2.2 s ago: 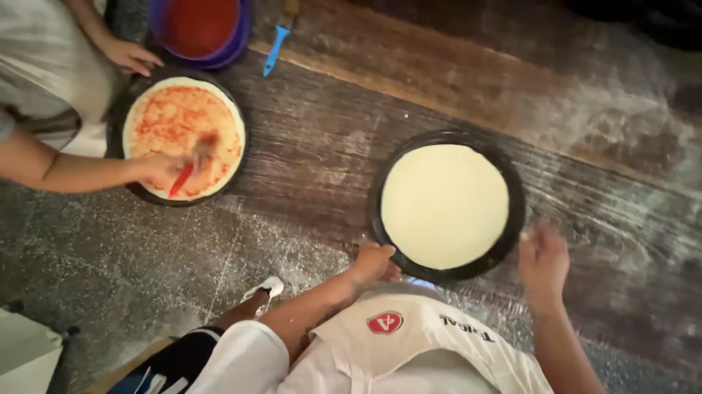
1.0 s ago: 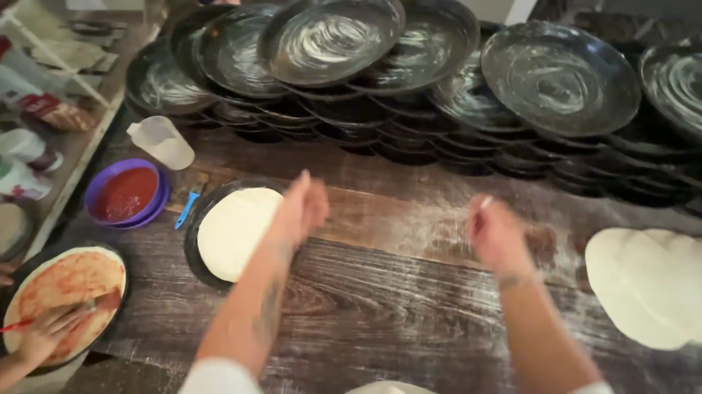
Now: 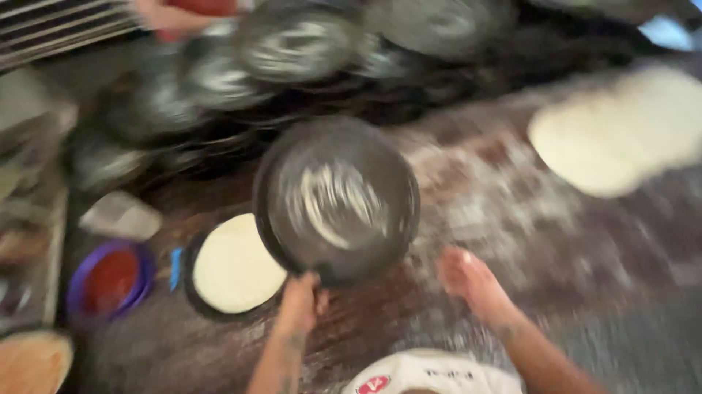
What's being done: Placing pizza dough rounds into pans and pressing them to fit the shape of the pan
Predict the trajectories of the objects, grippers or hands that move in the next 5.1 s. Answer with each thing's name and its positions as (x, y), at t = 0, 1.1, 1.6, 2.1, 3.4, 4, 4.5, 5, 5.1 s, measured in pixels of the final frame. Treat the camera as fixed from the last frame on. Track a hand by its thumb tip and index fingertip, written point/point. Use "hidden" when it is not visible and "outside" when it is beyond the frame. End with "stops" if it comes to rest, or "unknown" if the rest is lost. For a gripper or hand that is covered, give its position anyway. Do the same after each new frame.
round black pizza pan: (337, 202) (386, 269) (386, 269) (386, 269) (386, 269) (399, 288) stops
pizza dough round: (587, 144) (612, 118) (614, 100) (598, 119) (386, 285) (380, 278) (379, 279) stops
left hand: (316, 275)/(314, 278) (588, 150)/(589, 152) (566, 113)/(577, 105) (478, 152)/(501, 149) (371, 327)/(365, 319) (446, 313)/(442, 279) (406, 268)/(376, 250) (404, 265)/(372, 247) (420, 278)/(398, 251)
right hand: (464, 257)/(447, 252) (612, 181)/(615, 184) (624, 124)/(627, 125) (533, 163)/(524, 156) (427, 333)/(428, 324) (456, 264)/(456, 267) (451, 263)/(461, 270) (454, 264)/(459, 272) (456, 274)/(463, 281)

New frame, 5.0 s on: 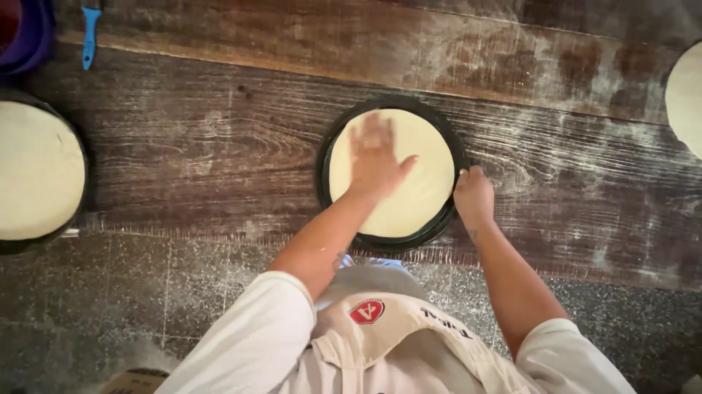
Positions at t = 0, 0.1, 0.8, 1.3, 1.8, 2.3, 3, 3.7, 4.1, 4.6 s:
round black pizza pan: (392, 173) (390, 170) (312, 187) (318, 186) (320, 184) (318, 182) (323, 181) (320, 180) (366, 151) (381, 151)
pizza dough round: (392, 173) (389, 171) (309, 186) (310, 188) (310, 187) (312, 183) (303, 184) (310, 182) (340, 156) (373, 149)
left hand: (418, 159)/(389, 120) (430, 180)/(417, 138) (374, 172)/(352, 138) (351, 158)/(318, 127) (338, 159)/(304, 131) (235, 196)/(229, 187) (239, 200)/(238, 188) (238, 201)/(239, 190) (274, 125)/(278, 112) (300, 142)/(301, 126)
right hand: (465, 174)/(464, 185) (460, 185)/(461, 194) (376, 152)/(385, 158) (380, 154)/(389, 159) (379, 152)/(389, 158) (356, 157)/(364, 132) (250, 203)/(249, 160) (273, 247)/(255, 213) (321, 170)/(321, 135) (317, 177)/(313, 143)

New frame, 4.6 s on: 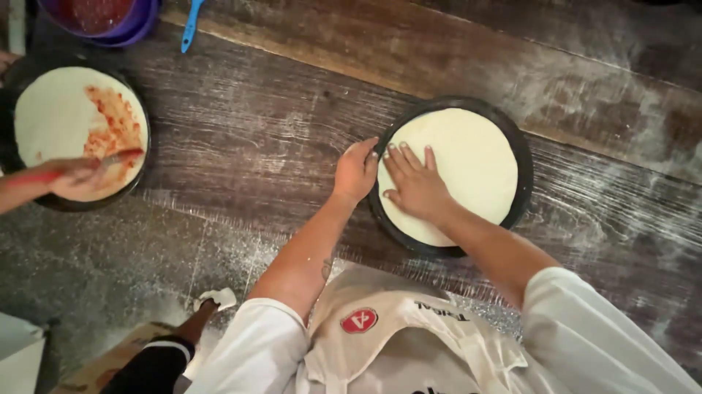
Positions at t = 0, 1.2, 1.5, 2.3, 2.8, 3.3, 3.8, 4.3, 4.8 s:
round black pizza pan: (450, 176) (449, 176) (443, 175) (430, 174) (422, 182) (389, 184) (262, 147) (237, 132) (237, 132)
pizza dough round: (448, 176) (448, 175) (442, 176) (439, 173) (422, 182) (388, 183) (262, 145) (239, 132) (239, 132)
round black pizza pan: hidden hidden hidden hidden hidden hidden outside (429, 155) (438, 176)
left hand: (373, 155)/(377, 139) (400, 172)/(406, 144) (450, 138)/(456, 114) (486, 163)/(469, 119) (383, 232)/(383, 214) (310, 192)/(308, 189) (214, 193)/(197, 198) (363, 146)/(364, 126) (457, 150)/(446, 142)
right hand: (384, 194)/(385, 158) (420, 156)/(437, 118) (552, 141)/(551, 140) (523, 171)/(526, 167) (485, 221)/(495, 234) (349, 178)/(351, 137) outside (447, 235)/(450, 244) outside

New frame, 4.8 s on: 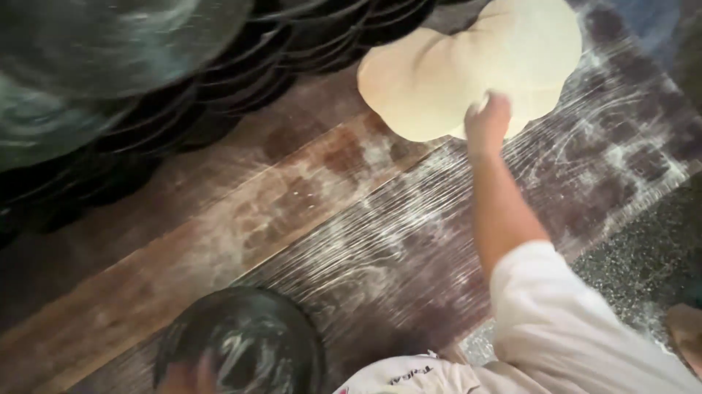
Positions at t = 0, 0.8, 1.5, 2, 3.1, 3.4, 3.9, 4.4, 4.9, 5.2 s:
round black pizza pan: (241, 352) (232, 364) (232, 364) (232, 364) (235, 380) (222, 390) (237, 368) outside outside (223, 391)
pizza dough round: (428, 88) (453, 96) outside (256, 353) (243, 373) (235, 381) (228, 384) outside outside outside
left hand: (207, 351)/(200, 349) (465, 98)/(462, 79) outside outside/(227, 393) (284, 354)/(256, 321) (261, 386)/(233, 359) (229, 379)/(194, 364) (274, 387)/(247, 348) outside/(231, 358) (250, 379)/(209, 351)
right hand: (477, 104)/(490, 92) (422, 72)/(412, 63) (253, 376)/(243, 358) (285, 392)/(288, 365) (305, 314)/(319, 313) (319, 354)/(328, 357) (312, 316)/(320, 309) (304, 388)/(322, 392) outside (290, 339)/(294, 327)

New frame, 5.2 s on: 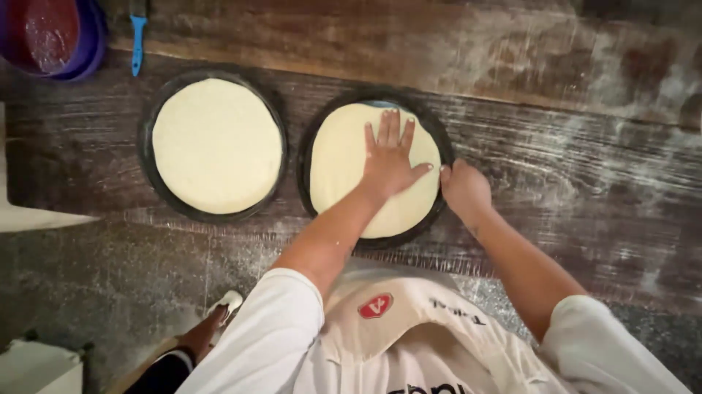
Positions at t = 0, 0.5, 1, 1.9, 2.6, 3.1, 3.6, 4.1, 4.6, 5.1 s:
round black pizza pan: (375, 167) (375, 174) (375, 161) (371, 159) (363, 161) (364, 163) (361, 167) (366, 163) (381, 137) (375, 139)
pizza dough round: (375, 170) (375, 176) (375, 163) (366, 160) (360, 162) (366, 164) (367, 168) (362, 165) (377, 139) (371, 140)
left hand: (432, 171)/(411, 124) (418, 153)/(395, 109) (433, 173)/(418, 129) (293, 170)/(294, 166) (296, 175)/(295, 168) (297, 176)/(297, 169) (296, 175)/(296, 169) (300, 175)/(297, 167) (297, 118)/(302, 113) (308, 128)/(305, 121)
right hand: (443, 176)/(451, 171) (441, 167)/(456, 179) (440, 167)/(453, 178) (323, 218)/(311, 189) (302, 189)/(305, 146) (356, 146)/(372, 108) (354, 148)/(371, 108) (309, 186)/(307, 144) (323, 170)/(321, 159) (316, 150)/(317, 114)

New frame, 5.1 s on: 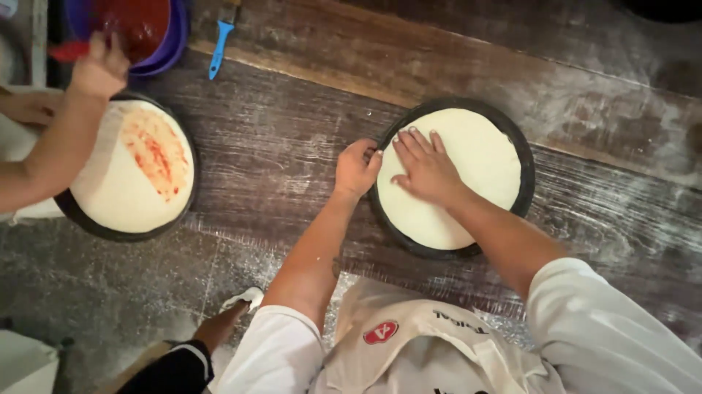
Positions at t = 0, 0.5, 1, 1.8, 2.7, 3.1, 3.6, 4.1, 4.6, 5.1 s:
round black pizza pan: (451, 177) (446, 190) (444, 178) (441, 174) (436, 195) (435, 195) (430, 184) stops
pizza dough round: (449, 178) (446, 188) (454, 177) (459, 176) (433, 200) (433, 200) (429, 190) (432, 197) (435, 196) (431, 189)
left hand: (381, 156)/(377, 149) (378, 158)/(374, 152) (480, 168)/(477, 125) (477, 250)/(488, 227) (363, 225)/(356, 217) (362, 227)/(354, 218) (361, 228)/(356, 225) (396, 257)/(353, 230) (376, 247)/(359, 228) (480, 287)/(481, 246)
right hand: (390, 181)/(395, 145) (441, 159)/(473, 128) (533, 194)/(533, 192) (529, 191)/(532, 199) (375, 237)/(367, 204) (379, 199)/(382, 157) (449, 179)/(459, 152) (482, 237)/(499, 217) (436, 238)/(422, 234) (520, 218)/(519, 207)

